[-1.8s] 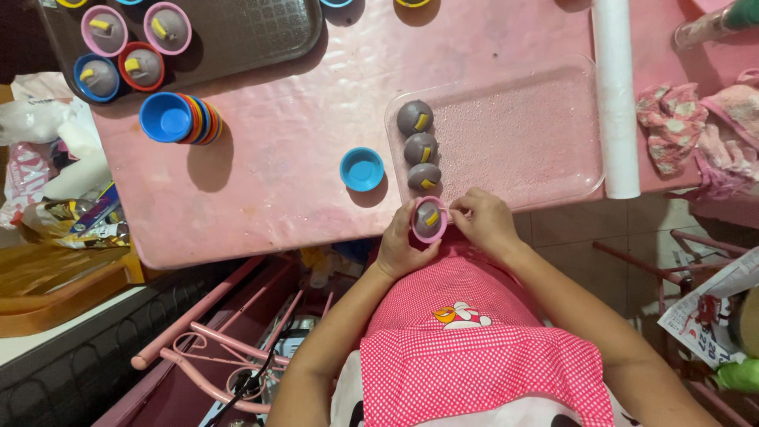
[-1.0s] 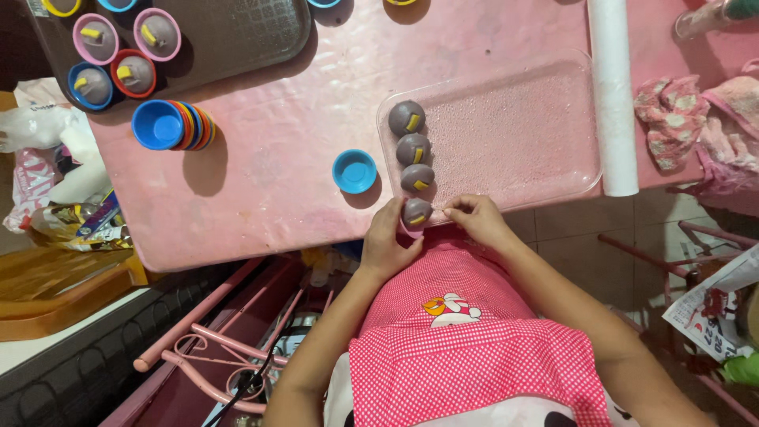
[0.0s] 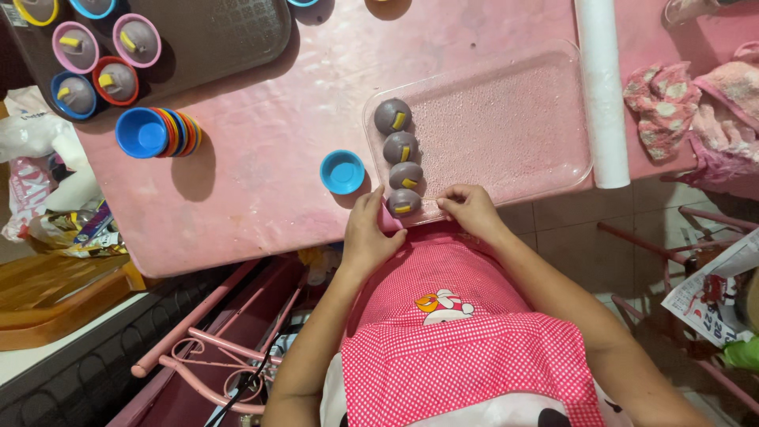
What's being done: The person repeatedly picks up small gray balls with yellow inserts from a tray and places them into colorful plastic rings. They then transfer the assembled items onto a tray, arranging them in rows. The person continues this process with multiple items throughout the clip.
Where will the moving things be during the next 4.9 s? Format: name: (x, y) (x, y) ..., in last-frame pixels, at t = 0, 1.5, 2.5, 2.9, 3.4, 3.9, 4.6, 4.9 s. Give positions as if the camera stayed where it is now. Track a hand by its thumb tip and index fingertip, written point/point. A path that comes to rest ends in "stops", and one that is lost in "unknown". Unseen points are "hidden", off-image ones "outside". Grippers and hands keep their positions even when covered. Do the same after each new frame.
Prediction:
pink plastic mold cup: (390, 217) (388, 216) (389, 215) (381, 212) (391, 216) (390, 214) (341, 170) (339, 176)
toothpick: (431, 199) (444, 191) (424, 179) (435, 185) (429, 202) (436, 199) (442, 182) (453, 166)
left hand: (403, 236)/(383, 186) (404, 234)/(378, 188) (406, 234)/(377, 189) (395, 233)/(366, 188) (406, 237)/(381, 192) (405, 234)/(380, 190) (357, 187)/(316, 169) (380, 178)/(337, 155)
right hand: (440, 205)/(437, 200) (453, 183)/(452, 179) (428, 180)/(427, 177) (443, 182)/(443, 178) (437, 205)/(435, 200) (447, 200)/(445, 196) (453, 187)/(451, 182) (466, 172)/(466, 166)

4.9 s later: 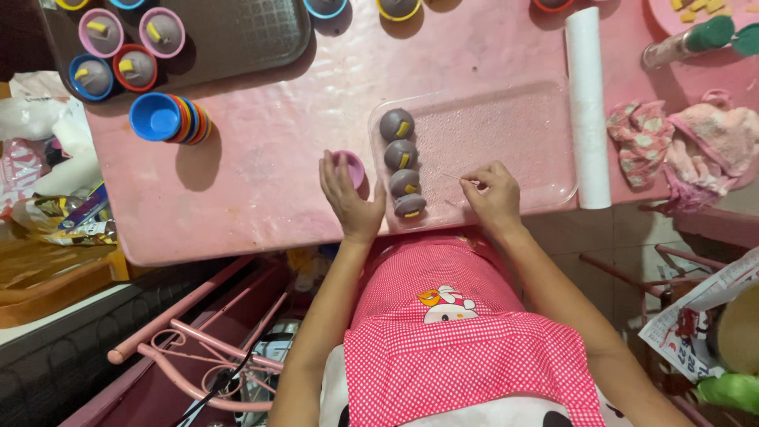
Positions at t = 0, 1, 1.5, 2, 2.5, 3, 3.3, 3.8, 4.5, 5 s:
toothpick: (451, 176) (626, 34) (621, 23) (596, 44) (494, 137) (462, 157) (460, 153) (461, 135) (447, 121) (449, 130)
red plastic mold cup: (553, 4) (553, 4) (551, 2) (530, 54) (464, 156) (441, 166) (444, 163) (450, 162) (443, 145) (439, 142)
gray cake with yellow strip: hidden outside outside (552, 35) (470, 151) (442, 165) (446, 161) (445, 149) (434, 130) (429, 127)
left hand: (382, 180)/(345, 154) (572, 42)/(565, 1) (578, 15)/outside (572, 57)/(522, 18) (490, 171)/(446, 134) (463, 182)/(417, 148) (465, 179)/(423, 144) (468, 167)/(419, 134) (460, 147)/(421, 123) (458, 145)/(418, 126)
right hand: (462, 182)/(463, 177) (631, 46)/(635, 38) (629, 31)/(631, 26) (609, 52)/(608, 46) (507, 140)/(505, 135) (473, 159)/(471, 158) (468, 155)/(465, 152) (464, 137)/(460, 136) (452, 114)/(447, 114) (460, 128)/(457, 127)

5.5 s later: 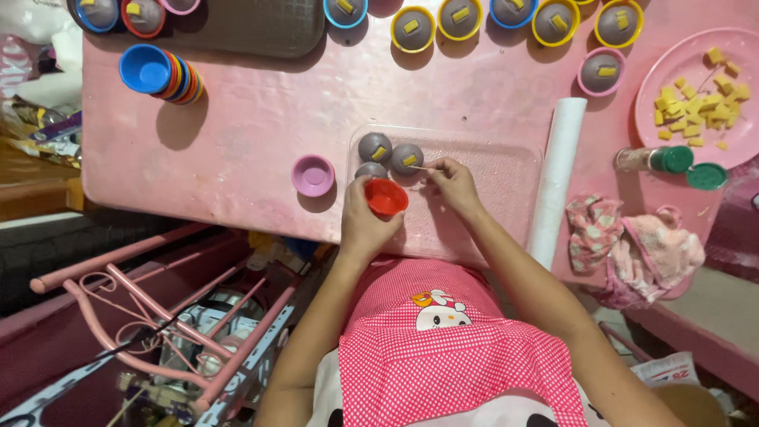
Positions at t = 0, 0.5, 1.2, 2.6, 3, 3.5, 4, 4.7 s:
gray cake with yellow strip: (366, 228) (366, 228) (366, 228) (390, 223) (402, 191) stops
toothpick: (419, 167) (425, 162) (383, 220) (343, 213) (345, 209) hidden hidden hidden
red plastic mold cup: (385, 197) (318, 193) (311, 178) stops
left hand: (402, 215)/(370, 175) (337, 212)/(291, 183) (329, 212)/(317, 194) (342, 213)/(347, 216) (344, 210)/(348, 213) (346, 209)/(353, 204) (352, 215)/(356, 206) (356, 198)/(360, 188)
right hand: (428, 172)/(426, 168) (429, 171)/(429, 168) (388, 229)/(389, 223) (383, 238)/(397, 217) (393, 200)/(412, 185) (371, 224)/(381, 201) (365, 231)/(378, 220) (375, 201)/(381, 190)

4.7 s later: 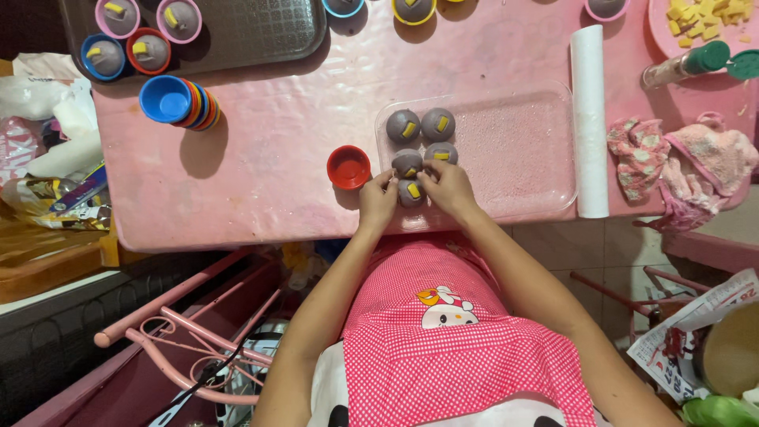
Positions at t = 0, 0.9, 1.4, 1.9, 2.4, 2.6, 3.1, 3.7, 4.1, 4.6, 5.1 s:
gray cake with yellow strip: (407, 164) (407, 160) (408, 157) (408, 157) (408, 157) (408, 157) (408, 157) (408, 157) (409, 154) (408, 149) (407, 143)
left hand: (395, 179)/(395, 170) (395, 177)/(393, 165) (346, 174)/(341, 164) (345, 174)/(321, 159) (340, 165)/(336, 161) (335, 161)/(328, 156) (403, 141)/(386, 110) (406, 134)/(388, 91) (424, 174)/(389, 117) (411, 165)/(390, 105) (427, 202)/(393, 143)
right hand: (416, 176)/(419, 164) (420, 169)/(428, 146) (428, 208)/(434, 188) (420, 204)/(422, 182) (450, 169)/(456, 158) (443, 143)/(460, 114) (440, 132)/(451, 91) (446, 130)/(462, 94) (442, 178)/(456, 127) (448, 161)/(458, 117) (439, 191)/(440, 173)

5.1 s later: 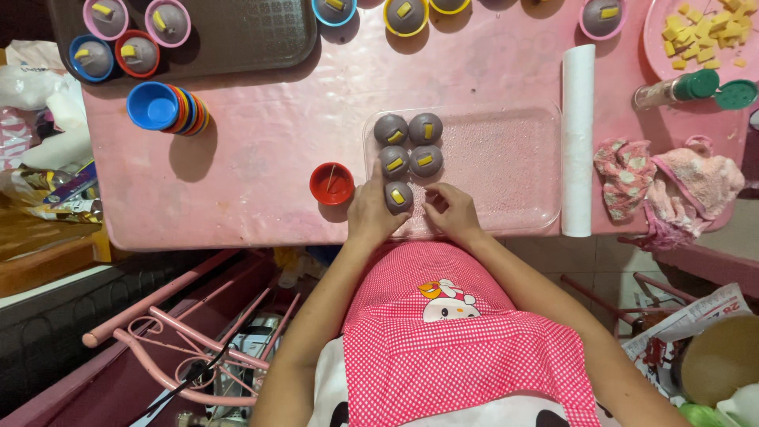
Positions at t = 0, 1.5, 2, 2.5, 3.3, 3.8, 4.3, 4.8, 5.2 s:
pink plastic mold cup: (602, 17) (597, 22) (595, 19) (544, 94) (445, 184) (414, 205) (342, 193) (335, 180) (338, 181)
gray cake with yellow strip: (602, 15) (600, 17) (598, 16) (544, 88) (451, 182) (424, 201) (425, 185) stops
left hand: (408, 218)/(376, 159) (550, 124)/(543, 83) (557, 112)/(547, 69) (557, 107)/(542, 58) (468, 205)/(451, 156) (428, 228)/(412, 181) (365, 210)/(316, 187) (358, 196)/(306, 175) (360, 190)/(323, 163)
right hand: (422, 206)/(423, 189) (595, 24)/outside (598, 19)/outside (556, 98)/(588, 41) (455, 191)/(459, 170) (425, 216)/(430, 191) (417, 202)/(430, 176) (420, 202)/(431, 175) (433, 193)/(443, 171)

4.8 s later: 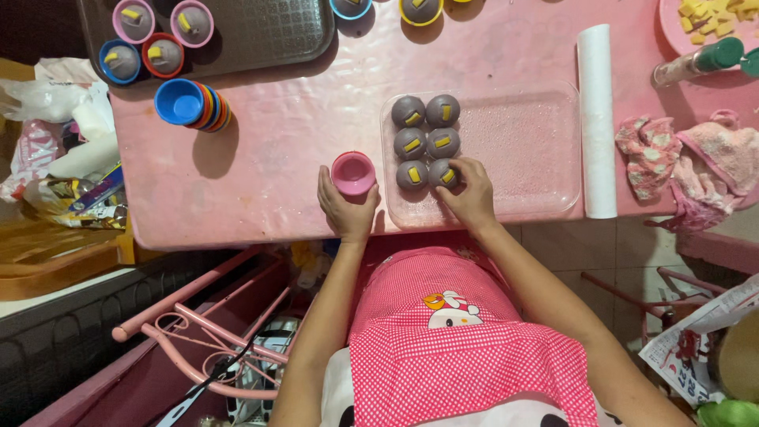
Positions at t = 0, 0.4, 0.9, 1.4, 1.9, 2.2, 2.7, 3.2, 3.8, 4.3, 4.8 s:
yellow plastic mold cup: outside outside outside outside outside outside outside (580, 58) (492, 154) (447, 184) (422, 195)
gray cake with yellow strip: outside outside outside outside outside outside outside (580, 57) (497, 154) (454, 183) (432, 193)
left hand: (376, 189)/(325, 168) (378, 183)/(342, 156) (439, 160)/(404, 127) (573, 75)/(565, 32) (610, 4)/outside (620, 10)/outside (616, 18)/outside (581, 90)/(572, 45) (513, 171)/(499, 119) (469, 208)/(459, 153) (450, 215)/(428, 164)
right hand: (438, 192)/(449, 164) (451, 182)/(460, 158) (485, 151)/(495, 127) (589, 47)/(604, 18) outside outside outside (586, 56)/(619, 6) (510, 153)/(517, 129) (459, 189)/(462, 170) (435, 208)/(442, 182)

